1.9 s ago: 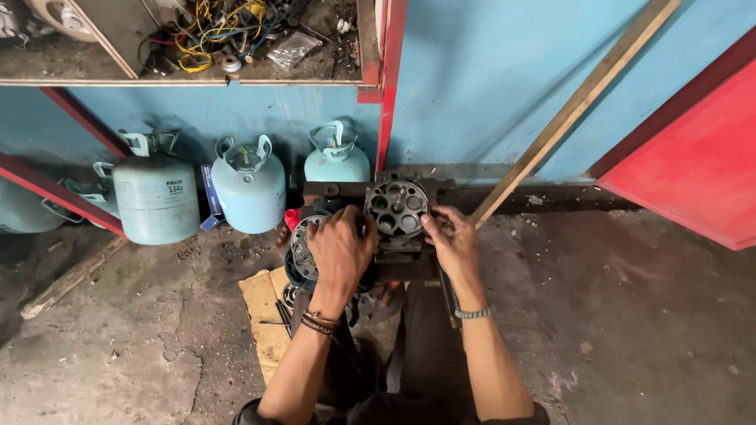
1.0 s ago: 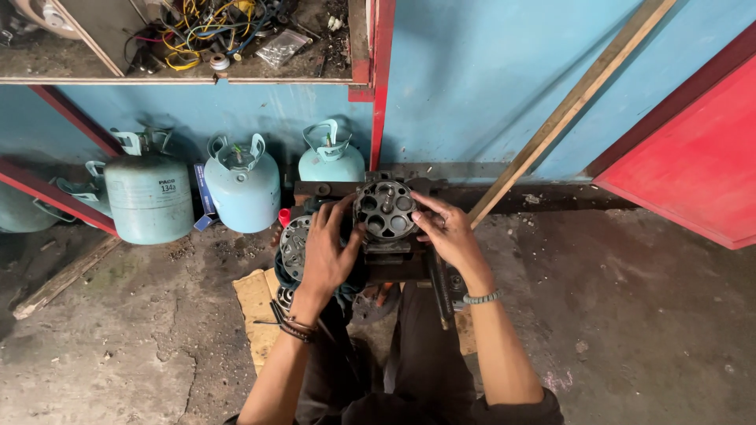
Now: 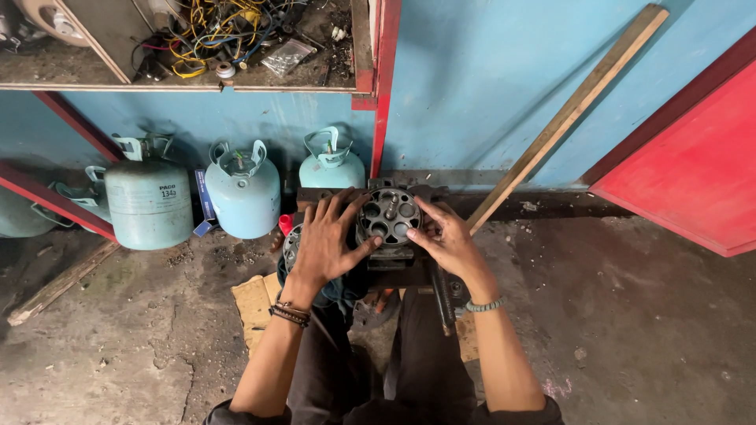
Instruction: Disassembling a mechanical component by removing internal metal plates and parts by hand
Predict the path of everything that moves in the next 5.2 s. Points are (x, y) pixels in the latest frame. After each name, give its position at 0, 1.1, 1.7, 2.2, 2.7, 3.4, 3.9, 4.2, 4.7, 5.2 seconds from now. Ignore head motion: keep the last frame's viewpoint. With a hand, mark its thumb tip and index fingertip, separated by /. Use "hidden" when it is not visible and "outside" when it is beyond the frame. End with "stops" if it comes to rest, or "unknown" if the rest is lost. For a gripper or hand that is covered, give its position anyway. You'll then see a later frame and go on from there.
dark teal cloth rag: (343, 289) (343, 289) (343, 289) (343, 289) (343, 289) (343, 289) (343, 289) (343, 289) (343, 289) (334, 276)
left hand: (381, 239)/(369, 195) (356, 211)/(359, 210) (373, 243)/(380, 237) (339, 281)/(341, 276) (307, 297)/(308, 284) (293, 267)/(280, 248) (307, 254)/(289, 237) (305, 250)/(293, 241) (283, 250)/(286, 243) (292, 249)/(290, 233)
right hand: (406, 233)/(416, 198) (406, 234)/(414, 203) (442, 236)/(433, 221) (449, 239)/(447, 242) (442, 226)/(439, 230) (440, 242)/(451, 238) (447, 242)/(461, 228) (454, 249)/(472, 230) (358, 302)/(358, 284) (338, 284)/(347, 291)

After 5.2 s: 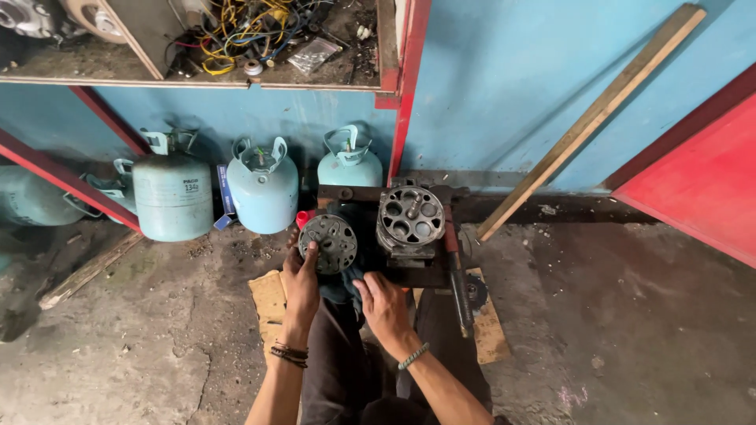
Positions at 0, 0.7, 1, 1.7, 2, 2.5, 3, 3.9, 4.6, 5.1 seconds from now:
dark teal cloth rag: (353, 274) (434, 294) (407, 268) (400, 252) (392, 257) (394, 263) (384, 264) (407, 242) (397, 259) (414, 274)
left hand: (312, 245)/(310, 229) (299, 245)/(305, 238) (309, 239)/(311, 243) (317, 241)/(316, 246) (316, 243)/(315, 250) (319, 242)/(320, 251) (318, 242)/(316, 253) (316, 246)/(321, 249) (315, 239)/(314, 250) (313, 241)/(314, 248)
right hand: (356, 282)/(365, 289) (513, 298)/(490, 307) (435, 239)/(444, 228) (405, 255)/(419, 237) (402, 260)/(403, 247) (401, 263)/(405, 251) (401, 257)/(391, 254) (378, 245)/(376, 225) (418, 223)/(416, 231) (451, 205)/(424, 201)

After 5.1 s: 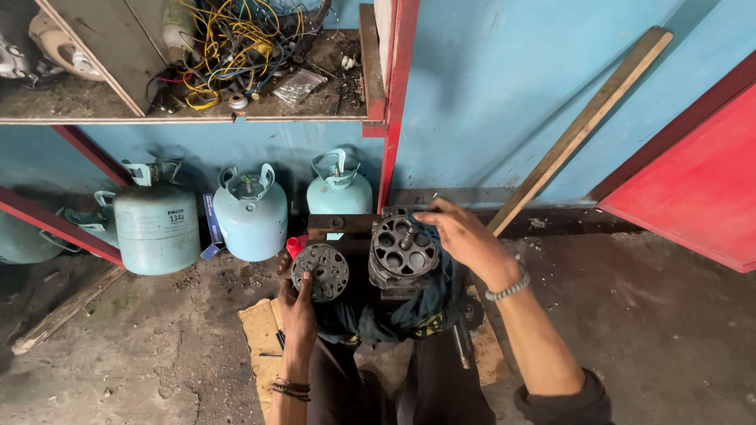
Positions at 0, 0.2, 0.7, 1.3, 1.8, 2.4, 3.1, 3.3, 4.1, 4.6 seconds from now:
thick round perforated valve plate: (320, 273) (319, 273) (319, 272) (321, 271) (320, 271) (317, 268) (307, 268) (303, 267) stops
thin round reed valve plate: (320, 273) (319, 273) (319, 272) (321, 271) (320, 271) (317, 268) (307, 268) (303, 267) stops
dark teal cloth rag: (413, 309) (420, 302) (426, 300) (416, 304) (401, 306) (430, 279) (364, 313) (380, 300) (363, 309) (349, 304)
left hand: (306, 269)/(307, 276) (306, 275)/(309, 270) (306, 273)/(310, 269) (307, 272)/(310, 268) (308, 274)/(311, 270) (304, 268)/(304, 270) (292, 274)/(297, 265) (288, 277)/(297, 268) (286, 277)/(292, 267) (286, 278)/(290, 271)
right hand: (444, 226)/(416, 224) (458, 222)/(428, 221) (460, 222)/(432, 224) (428, 215)/(399, 217) (418, 215)/(390, 218) (462, 222)/(451, 203) (326, 312)/(315, 291) (317, 300)/(326, 268) (414, 298)/(406, 291) (353, 331)/(362, 302)

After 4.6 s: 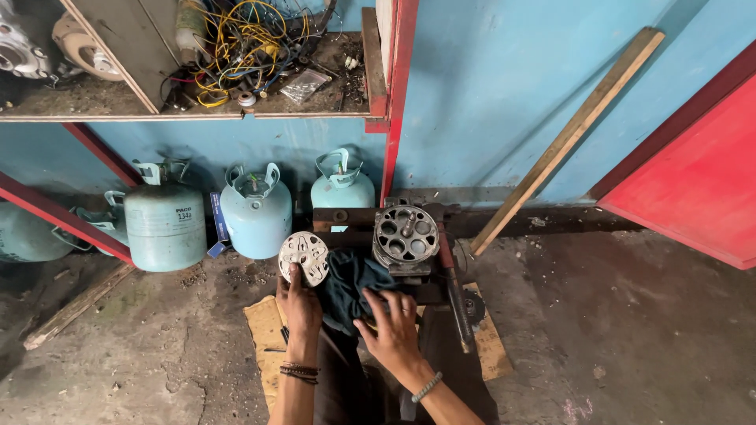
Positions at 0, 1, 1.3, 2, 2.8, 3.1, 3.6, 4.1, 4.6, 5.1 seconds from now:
thick round perforated valve plate: (304, 260) (312, 257) (319, 259) (315, 256) (320, 258) stops
thin round reed valve plate: (304, 260) (312, 257) (321, 258) (355, 258) (457, 222) (427, 217) (422, 220) (424, 222) (426, 220) (429, 210)
left hand: (291, 267)/(295, 261) (300, 255)/(298, 261) (309, 258)/(306, 258) (301, 259)/(308, 255) (309, 253)/(306, 255) stops
right hand: (356, 319)/(365, 291) (353, 291)/(345, 261) (342, 273)/(350, 269) (375, 280)/(372, 282) (472, 245)/(471, 251) (444, 239)/(448, 247) (438, 239)/(442, 248) (440, 240)/(442, 249) (445, 237)/(445, 244) (456, 210)/(453, 211)

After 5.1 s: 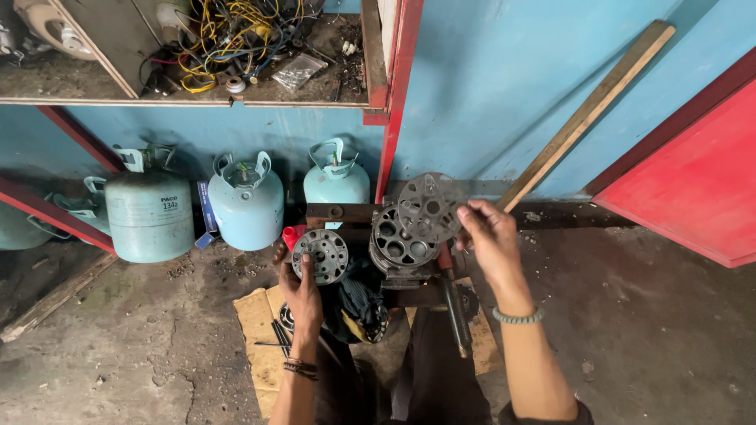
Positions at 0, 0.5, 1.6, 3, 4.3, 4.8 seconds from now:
right hand: (460, 208)/(457, 209) (469, 190)/(465, 191) (455, 197)/(452, 194) stops

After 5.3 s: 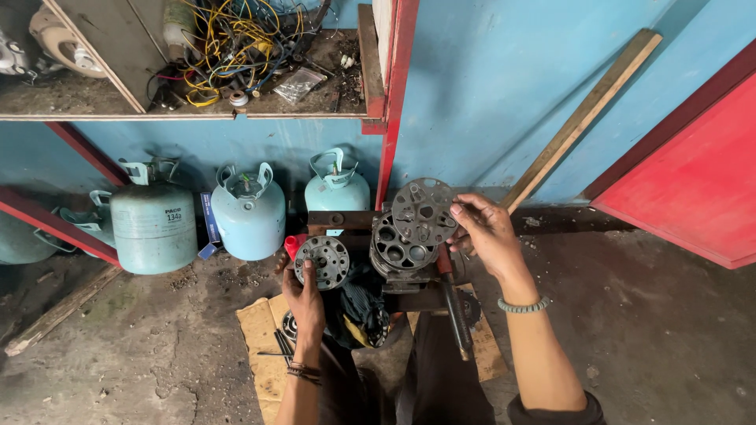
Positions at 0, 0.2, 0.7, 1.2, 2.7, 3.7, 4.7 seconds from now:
thin round reed valve plate: (425, 213) (426, 212) (425, 212) (423, 214) (411, 224) (409, 231) (405, 238)
right hand: (456, 205)/(453, 200) (459, 203)/(454, 198) (463, 204)/(454, 198) (451, 214)/(451, 202) (430, 251)/(434, 252) (415, 257)/(419, 254) (421, 268)/(410, 262)

